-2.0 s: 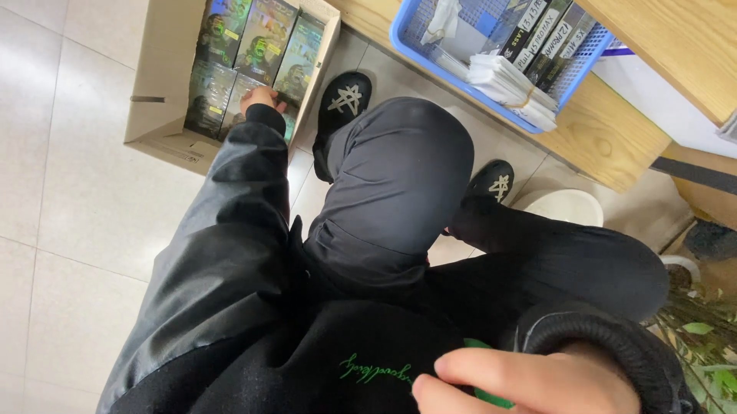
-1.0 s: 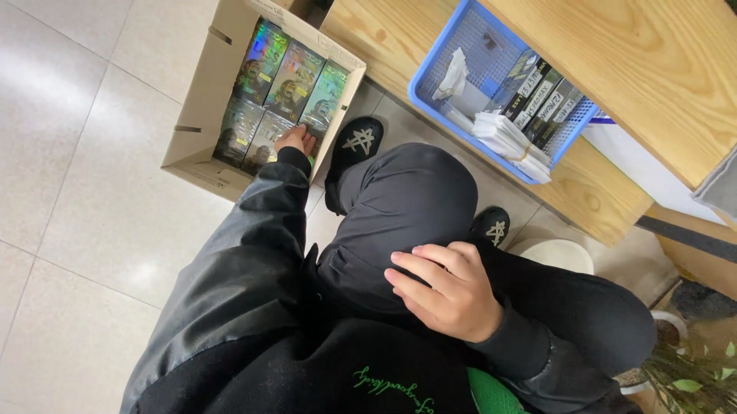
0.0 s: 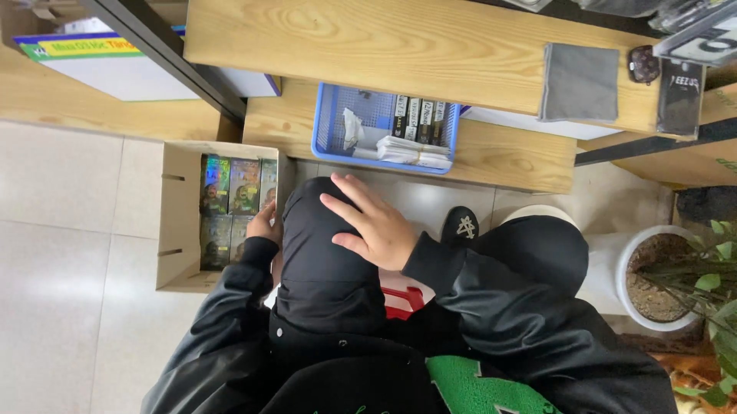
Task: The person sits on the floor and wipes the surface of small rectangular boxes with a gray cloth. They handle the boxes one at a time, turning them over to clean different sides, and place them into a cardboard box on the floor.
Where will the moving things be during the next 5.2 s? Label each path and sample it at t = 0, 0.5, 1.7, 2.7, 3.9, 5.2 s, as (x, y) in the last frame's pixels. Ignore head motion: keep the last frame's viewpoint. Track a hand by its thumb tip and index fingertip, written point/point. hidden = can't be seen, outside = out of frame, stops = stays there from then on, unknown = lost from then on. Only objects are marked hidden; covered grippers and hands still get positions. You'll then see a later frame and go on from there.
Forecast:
black screen protector box with gorilla artwork: hidden hidden hidden (509, 160) (487, 138) (459, 95)
gray cleaning cloth: (580, 83) (580, 83) (580, 83) (580, 83) (580, 83) (625, 142)
left hand: (279, 216)/(276, 201) (378, 125)/(369, 118) (390, 110)/(369, 106) (487, 173)/(487, 151) (459, 127)/(478, 109) (429, 80)/(479, 82)
right hand: (334, 238)/(321, 199) (402, 229)/(407, 223) (419, 228)/(414, 207) (558, 143)/(591, 125) (488, 187)/(494, 163) (644, 127)/(652, 142)

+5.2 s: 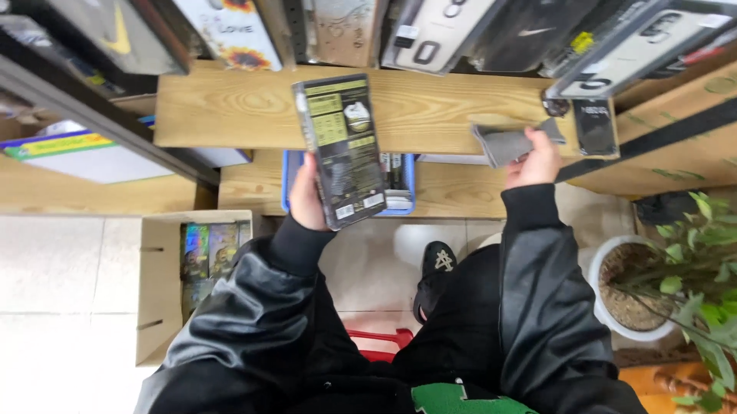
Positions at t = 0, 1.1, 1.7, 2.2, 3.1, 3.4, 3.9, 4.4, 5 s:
black screen protector box with gorilla artwork: (341, 151) (385, 183) (381, 194) (389, 194) (330, 148) (344, 155) (388, 205) (368, 169) (373, 173)
gray cleaning cloth: (514, 141) (397, 189) (388, 150) (400, 154) (356, 219) (413, 178) (410, 166) (381, 211) (388, 222)
left hand: (310, 147)/(355, 136) (362, 177)/(372, 154) (359, 171)/(372, 157) (375, 177)/(391, 156) (297, 148)/(351, 141) (324, 152)/(336, 122) (385, 195)/(391, 163) (350, 175)/(373, 165) (364, 190)/(370, 158)
right hand: (522, 125)/(536, 134) (378, 217)/(384, 167) (392, 191)/(394, 147) (390, 202)/(388, 153) (357, 269)/(328, 236) (446, 171)/(421, 155) (388, 225)/(400, 163) (357, 268)/(353, 216) (357, 273)/(357, 218)

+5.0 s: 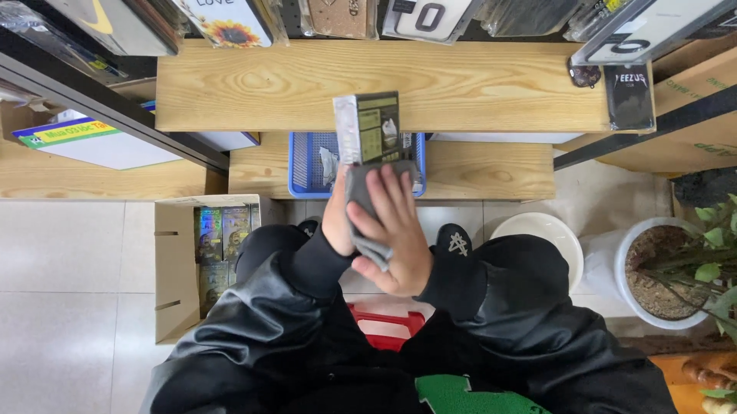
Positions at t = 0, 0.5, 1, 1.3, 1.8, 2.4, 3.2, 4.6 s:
black screen protector box with gorilla artwork: (368, 155) (381, 173) (379, 170) (328, 127) (378, 158) (382, 172) (333, 139) (306, 125)
gray cleaning cloth: (378, 210) (393, 169) (383, 181) (350, 209) (454, 143) (385, 161) (409, 148) (378, 201)
left hand: (359, 175)/(367, 138) (360, 164)/(370, 131) (354, 170)/(364, 136) (283, 127)/(358, 128) (349, 160)/(362, 126) (351, 165)/(386, 164) (305, 136)/(329, 113) (281, 136)/(302, 107)
right hand: (350, 263)/(348, 206) (403, 210)/(380, 147) (369, 230)/(365, 167) (347, 263)/(322, 217) (484, 151)/(482, 112) (373, 218)/(368, 158) (459, 134)/(412, 111) (400, 209)/(358, 182)

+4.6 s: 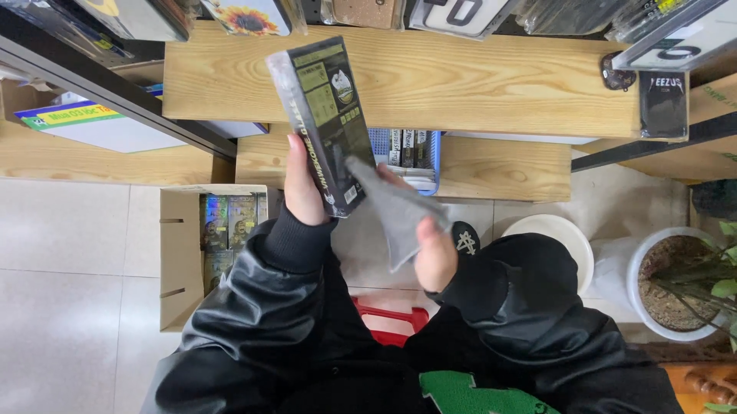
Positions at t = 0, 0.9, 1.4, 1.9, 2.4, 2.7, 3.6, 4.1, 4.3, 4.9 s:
black screen protector box with gorilla artwork: (324, 124) (421, 205) (425, 217) (442, 209) (415, 206) (437, 209) (434, 212) (424, 219) (429, 220) (408, 190)
gray cleaning cloth: (398, 213) (476, 208) (479, 199) (488, 152) (463, 207) (490, 169) (484, 167) (468, 192) (474, 175) (490, 154)
left hand: (298, 136)/(320, 104) (424, 260)/(422, 170) (427, 263)/(432, 174) (427, 270)/(435, 174) (424, 251)/(419, 169) (430, 265)/(435, 175) (426, 265)/(431, 177) (427, 247)/(426, 172) (427, 253)/(429, 173) (371, 180)/(404, 159)
right hand: (423, 223)/(378, 190) (518, 276)/(452, 203) (530, 250)/(455, 191) (526, 154)/(497, 140) (504, 273)/(444, 203) (516, 198)/(468, 142) (511, 175)/(463, 145) (503, 239)/(444, 181) (505, 199)/(448, 158) (527, 133)/(469, 95)

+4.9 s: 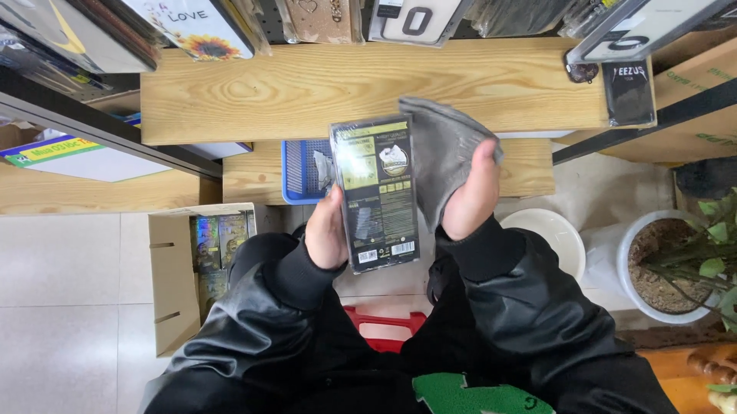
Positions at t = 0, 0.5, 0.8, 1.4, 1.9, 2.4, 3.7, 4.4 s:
black screen protector box with gorilla artwork: (378, 193) (333, 176) (329, 163) (332, 167) (320, 159) (352, 179) (342, 179) (271, 139)
gray cleaning cloth: (444, 152) (380, 213) (375, 229) (371, 220) (400, 190) (401, 188) (389, 201) (364, 228)
left hand: (340, 187)/(373, 163) (302, 156)/(337, 138) (292, 152)/(314, 130) (288, 158)/(307, 135) (278, 149)/(294, 124) (308, 171)/(306, 136) (299, 165)/(303, 129) (226, 136)/(251, 119)
right hand: (475, 129)/(419, 98) (395, 267)/(361, 197) (390, 281)/(352, 221) (381, 276)/(353, 204) (454, 177)/(383, 140) (391, 213)/(392, 147) (376, 239)/(378, 172) (368, 250)/(340, 207)

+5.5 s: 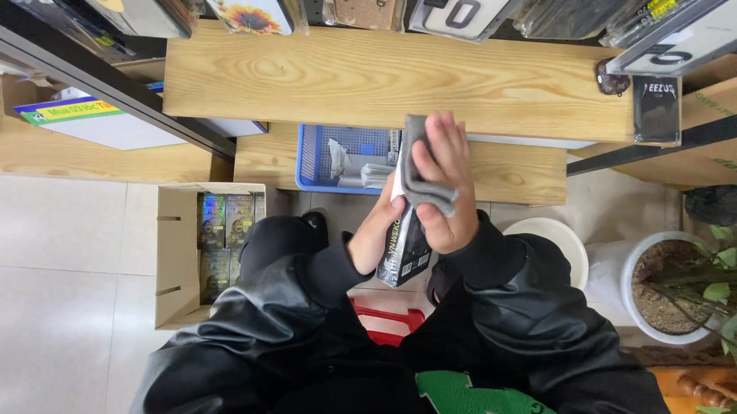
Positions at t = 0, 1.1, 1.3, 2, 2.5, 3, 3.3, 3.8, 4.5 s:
black screen protector box with gorilla artwork: (411, 216) (401, 200) (403, 214) (379, 185) (384, 192) (344, 153) (329, 143) (394, 194) (341, 153)
gray cleaning cloth: (424, 167) (459, 173) (427, 176) (385, 224) (400, 190) (368, 231) (407, 235) (433, 147) (389, 191)
left hand: (402, 195)/(411, 154) (390, 180)/(383, 131) (398, 185)/(387, 136) (355, 160)/(346, 115) (368, 162)/(354, 116) (323, 133)/(306, 95) (306, 124)/(284, 94) (412, 180)/(361, 119) (356, 149)/(307, 102)
right hand: (419, 213)/(414, 148) (475, 218)/(447, 141) (421, 240)/(402, 171) (392, 276)/(359, 226) (409, 235)/(381, 183) (377, 278)/(347, 229) (434, 238)/(377, 211) (438, 187)/(432, 117) (387, 226)/(377, 167)

